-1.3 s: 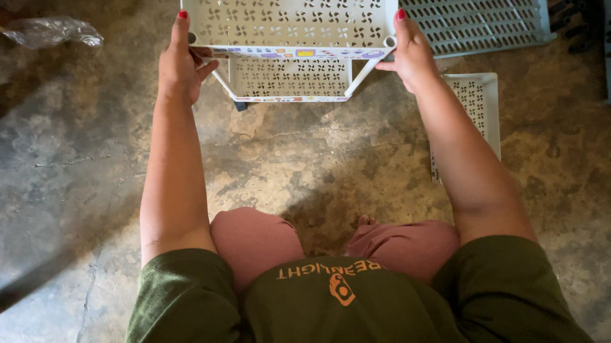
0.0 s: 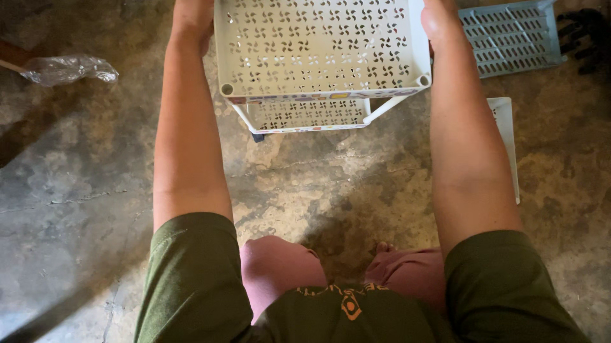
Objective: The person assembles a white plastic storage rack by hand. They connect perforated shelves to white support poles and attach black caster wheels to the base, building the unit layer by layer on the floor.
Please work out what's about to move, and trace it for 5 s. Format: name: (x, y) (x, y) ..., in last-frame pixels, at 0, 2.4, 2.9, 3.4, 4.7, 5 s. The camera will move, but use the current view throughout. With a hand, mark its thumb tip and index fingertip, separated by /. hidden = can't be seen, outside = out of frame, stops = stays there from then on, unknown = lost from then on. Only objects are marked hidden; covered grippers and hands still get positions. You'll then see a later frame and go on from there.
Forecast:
white perforated plastic rack: (320, 52) (328, 60) (340, 56) (329, 75) (285, 55) (285, 55)
left hand: outside (244, 13)/(259, 16) (253, 15)/(269, 14) (296, 27)/(293, 25) (421, 136)/(405, 127) (376, 123)/(353, 117)

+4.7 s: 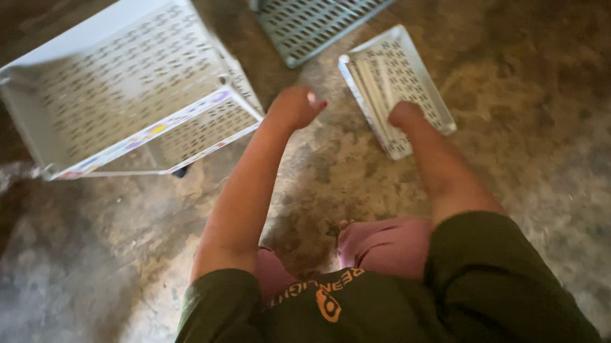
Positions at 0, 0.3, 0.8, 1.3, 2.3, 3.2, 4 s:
white perforated plastic rack: (134, 100) (134, 100) (133, 101) (143, 103) (117, 92) (77, 60) (82, 53)
white support pole: hidden (361, 10) (208, 47) (215, 43) outside stops
left hand: (325, 108)/(310, 104) (275, 115)/(256, 116) (249, 96)/(243, 83) (257, 97)/(250, 77) (246, 100)/(237, 90) (185, 71)/(156, 53) (191, 65)/(163, 56)
right hand: (388, 121)/(398, 119) (348, 50)/(357, 26) (194, 51)/(189, 32) (204, 69)/(205, 50) (366, 128)/(372, 120) outside outside

